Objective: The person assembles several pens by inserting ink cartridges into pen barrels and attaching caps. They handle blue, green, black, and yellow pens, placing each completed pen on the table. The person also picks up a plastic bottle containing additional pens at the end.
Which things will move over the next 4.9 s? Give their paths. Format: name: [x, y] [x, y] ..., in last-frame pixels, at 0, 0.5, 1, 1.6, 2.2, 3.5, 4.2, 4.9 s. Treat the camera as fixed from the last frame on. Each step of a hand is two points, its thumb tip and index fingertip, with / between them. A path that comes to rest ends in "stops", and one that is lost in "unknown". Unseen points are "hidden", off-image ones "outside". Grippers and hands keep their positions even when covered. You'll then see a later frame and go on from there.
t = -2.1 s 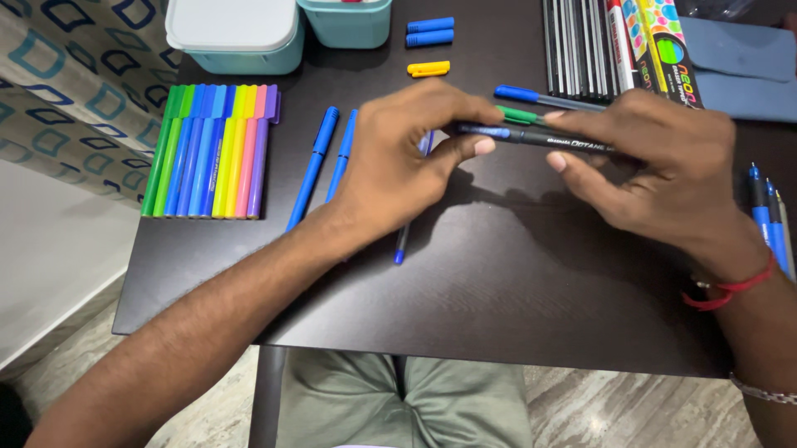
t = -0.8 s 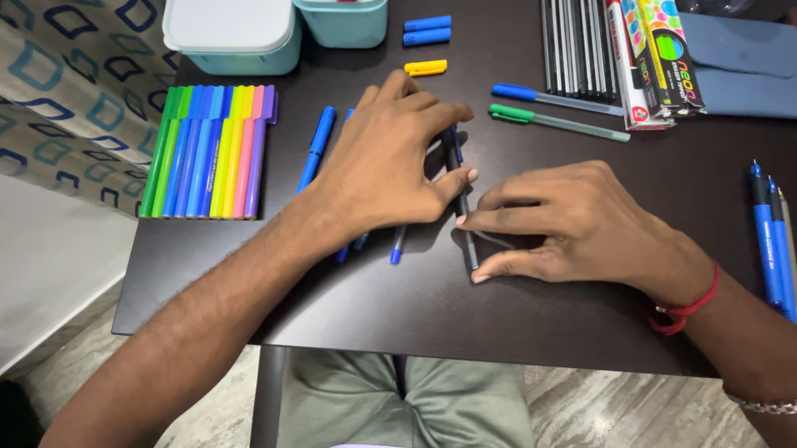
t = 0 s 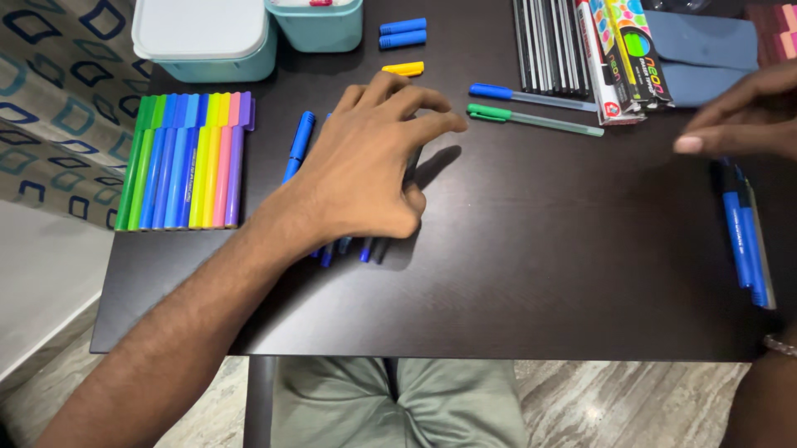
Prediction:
blue pen with black grip: [735, 227] [740, 226] [721, 222] [731, 133] hidden hidden hidden hidden
blue pen cap: [402, 40] [402, 40] [402, 40] [402, 40] [402, 40] [414, 59] [408, 46] [384, 98]
left hand: [397, 194]/[455, 126] [401, 159]/[435, 92] [381, 111]/[394, 49] [388, 107]/[394, 48] [446, 113]/[404, 12] [435, 116]/[406, 62] [414, 88]/[401, 62] [359, 97]/[370, 82]
right hand: [687, 148]/[698, 137] [703, 163]/[718, 156] [706, 160]/[717, 150] [726, 135]/[735, 121] [669, 123]/[678, 101] [642, 127]/[652, 104] stops

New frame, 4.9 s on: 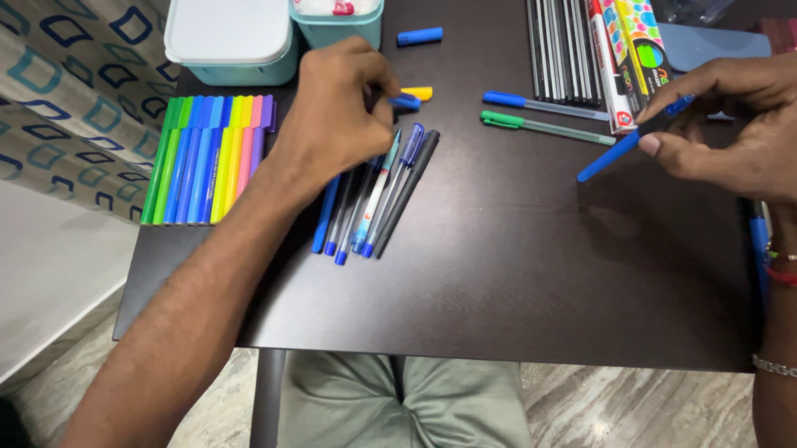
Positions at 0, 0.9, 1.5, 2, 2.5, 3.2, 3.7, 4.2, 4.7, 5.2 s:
blue pen with black grip: [636, 138] [593, 135] [590, 133] [572, 144] [553, 140] [555, 117] [548, 118] [555, 123] [549, 126] [545, 129]
blue pen cap: [403, 101] [465, 93] [482, 120] [494, 137] [494, 136] [478, 117] [480, 118] [476, 116] [475, 122] [471, 123]
left hand: [376, 101]/[388, 87] [427, 95]/[436, 83] [442, 119]/[454, 110] [458, 140]/[466, 128] [470, 143]/[475, 126] [454, 120]/[454, 100] [457, 121]/[456, 103] [459, 120]/[461, 88] [456, 125]/[458, 98] [451, 128]/[454, 95]
right hand: [644, 132]/[654, 110] [593, 142]/[589, 117] [585, 140]/[584, 118] [549, 152]/[562, 118] [548, 152]/[560, 127] [590, 127]/[607, 107] [600, 122]/[608, 107] [584, 137]/[602, 108] [571, 139]/[590, 110] [565, 145]/[584, 120]

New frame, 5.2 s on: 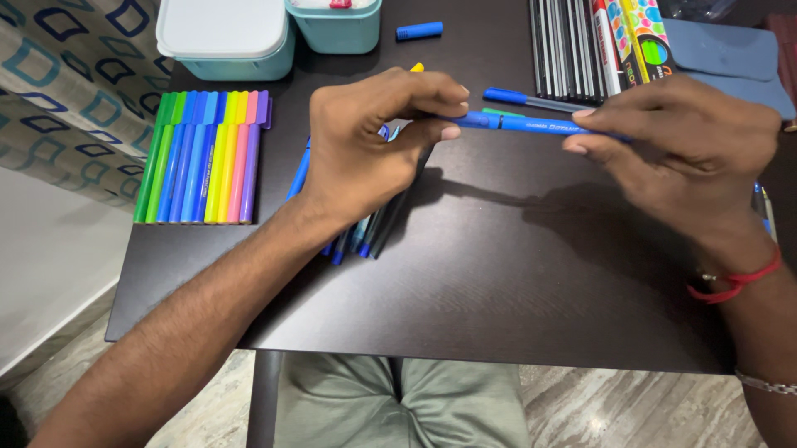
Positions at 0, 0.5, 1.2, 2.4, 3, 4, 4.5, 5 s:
blue pen with black grip: [550, 126] [543, 129] [544, 129] [476, 209] [464, 215] [415, 208] stops
second blue pen with black grip: [763, 220] [763, 220] [763, 220] [763, 220] [763, 220] [763, 220] [784, 240] [731, 203]
blue pen cap: [474, 119] [472, 125] [474, 129] [464, 147] [462, 158] [450, 147] [447, 161] [447, 161]
left hand: [453, 124]/[457, 90] [449, 128]/[458, 92] [454, 130]/[465, 94] [442, 156]/[465, 92] [473, 214]/[482, 131] [439, 161]/[445, 121] [413, 107]/[418, 61] [423, 113]/[420, 51]
right hand: [571, 143]/[591, 117] [564, 139]/[581, 118] [569, 138]/[585, 119] [491, 286]/[508, 230] [489, 282]/[499, 221] [739, 187]/[771, 184] [734, 181]/[763, 174] unknown

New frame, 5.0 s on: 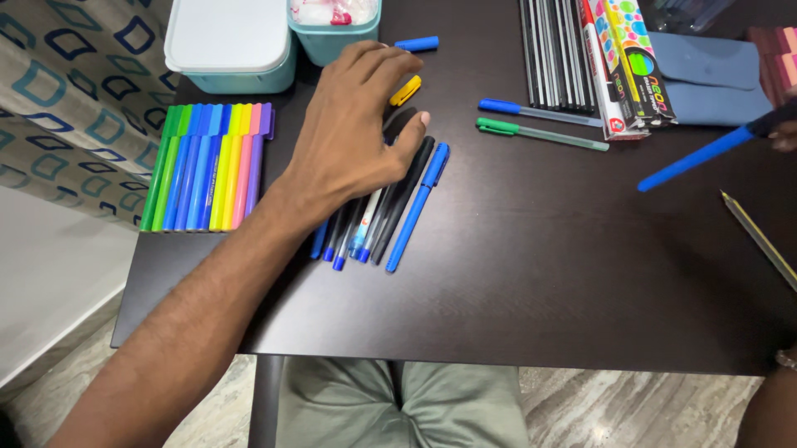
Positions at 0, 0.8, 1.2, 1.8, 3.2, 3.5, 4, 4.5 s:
second blue pen with black grip: [701, 205] [624, 151] [617, 151] [582, 154] [595, 127] [588, 132] [572, 139] [577, 122]
second blue pen cap: [416, 45] [416, 45] [430, 45] [445, 80] [479, 100] [493, 117] [506, 131] [502, 116]
left hand: [417, 123]/[414, 66] [439, 111]/[429, 55] [446, 85]/[427, 49] [429, 85]/[431, 80] [466, 109]/[480, 69] [479, 127]/[496, 89] [489, 139]/[509, 99] [488, 126]/[500, 83]

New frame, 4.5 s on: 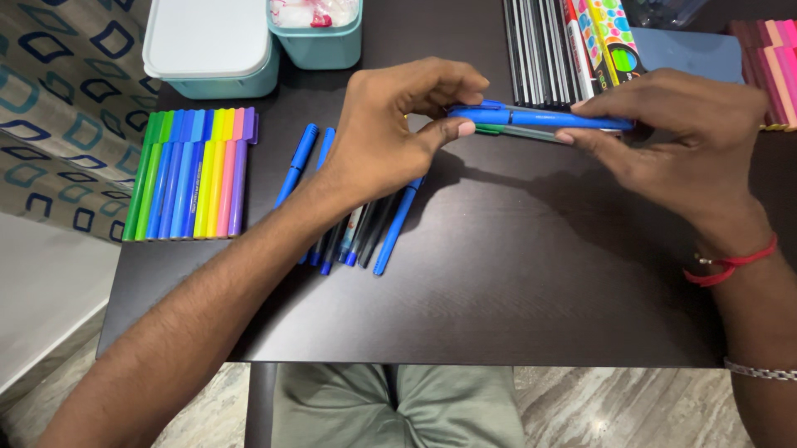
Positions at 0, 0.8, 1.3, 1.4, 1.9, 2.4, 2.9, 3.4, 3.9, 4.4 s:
second blue pen with black grip: [555, 119] [550, 124] [548, 127] [547, 126] [546, 129] [539, 129] [543, 114] [505, 150] [470, 139] [489, 114]
second blue pen cap: [479, 115] [473, 120] [474, 124] [473, 123] [475, 126] [473, 125] [476, 92] [491, 83] [516, 110] [552, 108]
left hand: [470, 125]/[480, 82] [469, 127]/[475, 82] [467, 132]/[474, 84] [466, 133]/[473, 86] [466, 134]/[475, 88] [460, 129]/[477, 85] [474, 104]/[459, 25] [486, 109]/[474, 60] [469, 146]/[503, 110] [470, 137]/[479, 100]
right hand: [565, 133]/[589, 102] [557, 135]/[577, 110] [555, 136]/[579, 113] [551, 135]/[577, 110] [549, 138]/[571, 114] [541, 136]/[560, 121] [564, 133]/[573, 111] [492, 225]/[498, 165] [547, 142]/[570, 94] [587, 114]/[596, 96]

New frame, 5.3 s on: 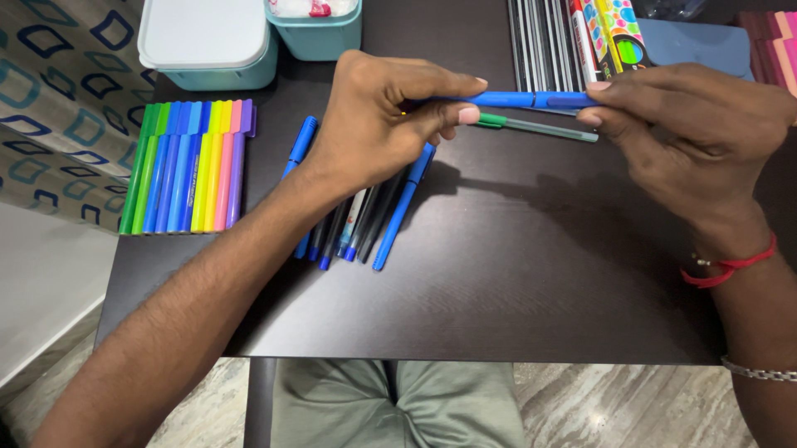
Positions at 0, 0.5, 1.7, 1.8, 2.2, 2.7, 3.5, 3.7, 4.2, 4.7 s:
second blue pen with black grip: [501, 100] [502, 110] [405, 239] [401, 239] [416, 208] stops
second blue pen cap: [564, 101] [568, 103] hidden hidden [438, 160] stops
clear pen with yellow tip: [773, 242] [773, 242] [773, 242] [773, 242] [773, 242] [774, 238] [608, 202] [559, 210] [579, 154] [499, 127]
yellow pen cap: [397, 110] [397, 110] [397, 110] [397, 110] [397, 110] [397, 110] [399, 112] [395, 112] [391, 107] [403, 88]
left hand: [474, 113]/[482, 87] [479, 128]/[480, 103] [433, 199]/[421, 191] [436, 195]/[426, 186] [419, 105]/[411, 95] [386, 85]/[389, 76] [372, 97]/[387, 75] [363, 104]/[387, 77] [357, 114]/[387, 88] [379, 100]/[396, 78]
right hand: [597, 109]/[604, 92] [592, 104]/[606, 84] [614, 87]/[620, 83] [633, 83]/[634, 73] [704, 90]/[721, 97] [721, 205]/[745, 183] [638, 197]/[640, 174] [600, 195]/[600, 174] [576, 148]/[570, 129] [504, 132]/[498, 106]

